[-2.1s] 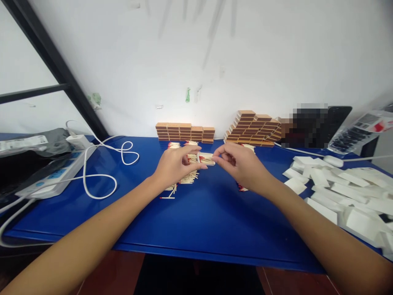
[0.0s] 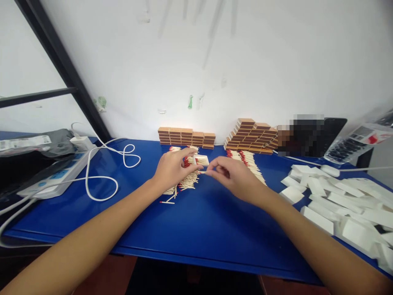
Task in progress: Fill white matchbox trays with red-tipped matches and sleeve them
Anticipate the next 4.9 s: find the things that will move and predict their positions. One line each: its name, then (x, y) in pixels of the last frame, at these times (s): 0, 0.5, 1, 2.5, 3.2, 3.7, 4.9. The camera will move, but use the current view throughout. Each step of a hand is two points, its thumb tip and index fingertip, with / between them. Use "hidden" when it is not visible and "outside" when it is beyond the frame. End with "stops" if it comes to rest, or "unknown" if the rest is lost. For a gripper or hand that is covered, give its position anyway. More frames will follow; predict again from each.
red-tipped match: (203, 172) (207, 163) (208, 165) hidden hidden hidden hidden
red-tipped match: hidden hidden hidden (201, 176) (209, 165) hidden hidden
red-tipped match: hidden hidden hidden (188, 190) (188, 190) (188, 190) (209, 160)
left hand: (202, 167)/(197, 151) (208, 172)/(202, 155) (209, 172)/(203, 156) (200, 162)/(194, 150) (208, 173)/(203, 155) (201, 162)/(196, 150) (205, 168)/(199, 153)
right hand: (207, 173)/(209, 176) (213, 164)/(213, 167) (213, 166)/(214, 168) (207, 175)/(208, 178) (216, 165)/(215, 166) (193, 194)/(194, 191) (218, 160)/(218, 163)

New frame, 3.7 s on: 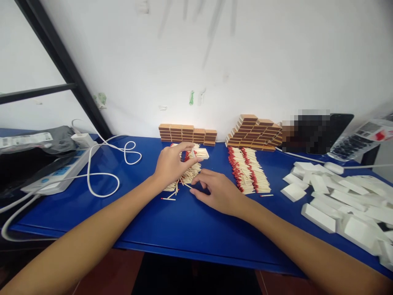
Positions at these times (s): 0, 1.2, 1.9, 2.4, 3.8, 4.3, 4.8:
white matchbox tray: (201, 153) (205, 158) (208, 160) (202, 153) (211, 165) stops
red-tipped match: (189, 187) (210, 157) (209, 160) hidden hidden hidden hidden
red-tipped match: hidden hidden hidden (188, 184) (209, 160) (210, 165) (210, 164)
left hand: (202, 158)/(196, 147) (205, 165)/(200, 149) (207, 167)/(202, 152) (202, 159)/(197, 147) (210, 173)/(205, 154) stops
right hand: (194, 190)/(194, 188) (218, 157)/(219, 160) (215, 162)/(215, 163) (196, 188)/(193, 188) (216, 161)/(215, 164) (212, 165)/(210, 166) (214, 163)/(216, 167)

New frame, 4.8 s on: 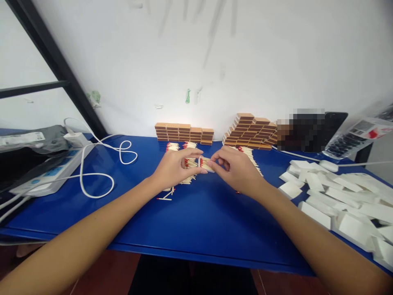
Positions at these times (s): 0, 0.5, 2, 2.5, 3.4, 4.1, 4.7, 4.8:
white matchbox tray: (206, 165) (197, 151) (202, 158) (205, 163) (198, 150) (198, 152) (205, 163) (206, 164)
red-tipped match: hidden hidden hidden hidden hidden (184, 186) (206, 158) (206, 162)
left hand: (206, 172)/(202, 153) (198, 156)/(192, 145) (202, 164)/(197, 148) (206, 170)/(201, 151) (198, 156)/(192, 144) (198, 157)/(192, 145) (205, 170)/(200, 149) (206, 172)/(202, 151)
right hand: (210, 162)/(213, 166) (195, 180)/(196, 182) (211, 160)/(212, 161) (210, 162)/(211, 162) (192, 184)/(192, 188) (193, 185)/(193, 188) (212, 159)/(213, 161) (212, 161)/(212, 163)

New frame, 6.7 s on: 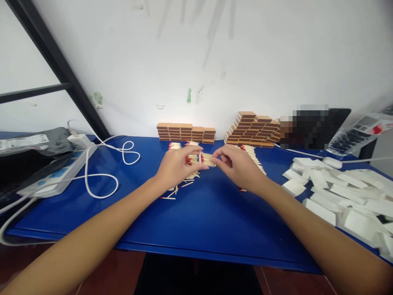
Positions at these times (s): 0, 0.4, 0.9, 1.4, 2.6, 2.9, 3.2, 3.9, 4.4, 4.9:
white matchbox tray: (208, 160) (198, 150) (198, 151) (203, 154) (208, 161) (208, 160) (206, 159) (195, 147) (197, 146) (199, 149)
orange-brown matchbox sleeve: (209, 129) (209, 129) (209, 129) (209, 129) (209, 129) (209, 129) (209, 129) (212, 129) (213, 145) (215, 148)
red-tipped match: (187, 184) (187, 184) (185, 189) (206, 160) (209, 159) (209, 160) hidden hidden hidden hidden
left hand: (207, 168)/(202, 151) (201, 155)/(193, 145) (200, 156)/(194, 145) (204, 162)/(197, 147) (209, 168)/(204, 154) (210, 168)/(205, 155) (206, 165)/(201, 153) (197, 152)/(190, 143) (198, 152)/(192, 143) (201, 156)/(195, 145)
right hand: (213, 159)/(214, 161) (202, 175)/(201, 177) (194, 187)/(194, 190) (213, 158)/(214, 160) (213, 160)/(216, 160) (212, 161)/(215, 161) (218, 142)/(221, 148) (211, 123)/(212, 129) (218, 142)/(227, 152) (218, 143)/(228, 154)

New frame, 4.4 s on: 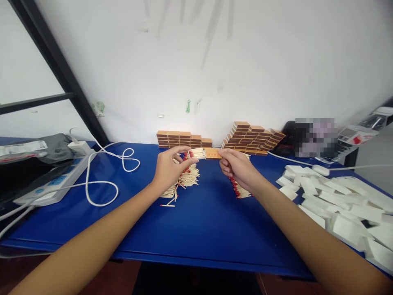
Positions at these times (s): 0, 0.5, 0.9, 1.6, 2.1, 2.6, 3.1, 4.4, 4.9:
white matchbox tray: (197, 153) (199, 156) (199, 161) hidden hidden hidden hidden hidden hidden
orange-brown matchbox sleeve: (212, 153) (214, 156) (208, 161) (204, 169) (205, 140) (197, 135) stops
left hand: (198, 160)/(192, 150) (201, 163)/(195, 153) (205, 170)/(197, 158) (212, 188)/(204, 160) (180, 150)/(177, 144) (169, 148)/(155, 134) (171, 150)/(162, 136) (175, 146)/(173, 135) (182, 148)/(183, 143)
right hand: (217, 150)/(226, 159) (217, 151)/(226, 161) (213, 155)/(217, 162) (207, 163)/(195, 166) (207, 138)/(211, 140) (198, 139)/(204, 135) (205, 139)/(208, 134) unknown

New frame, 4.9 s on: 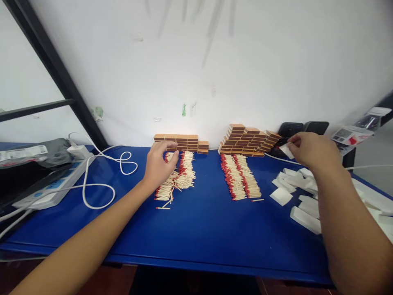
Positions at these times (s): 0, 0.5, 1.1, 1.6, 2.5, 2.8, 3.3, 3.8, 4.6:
white matchbox tray: (287, 150) (202, 178) (184, 152) (188, 159) (198, 173) (198, 171) (191, 160) (194, 167) (186, 154)
left hand: (177, 151)/(178, 147) (205, 187)/(208, 172) (185, 158)/(181, 149) (188, 166)/(185, 157) (203, 184)/(200, 169) (202, 183)/(199, 166) (193, 166)/(188, 156) (196, 177)/(192, 162) (189, 159)/(185, 151)
right hand: (289, 147)/(287, 144) (200, 175)/(202, 175) (192, 189)/(193, 189) (206, 177)/(207, 180) (205, 177)/(202, 177) (206, 172)/(204, 173) (199, 183)/(199, 184) (210, 170)/(210, 173) (198, 180)/(198, 178)

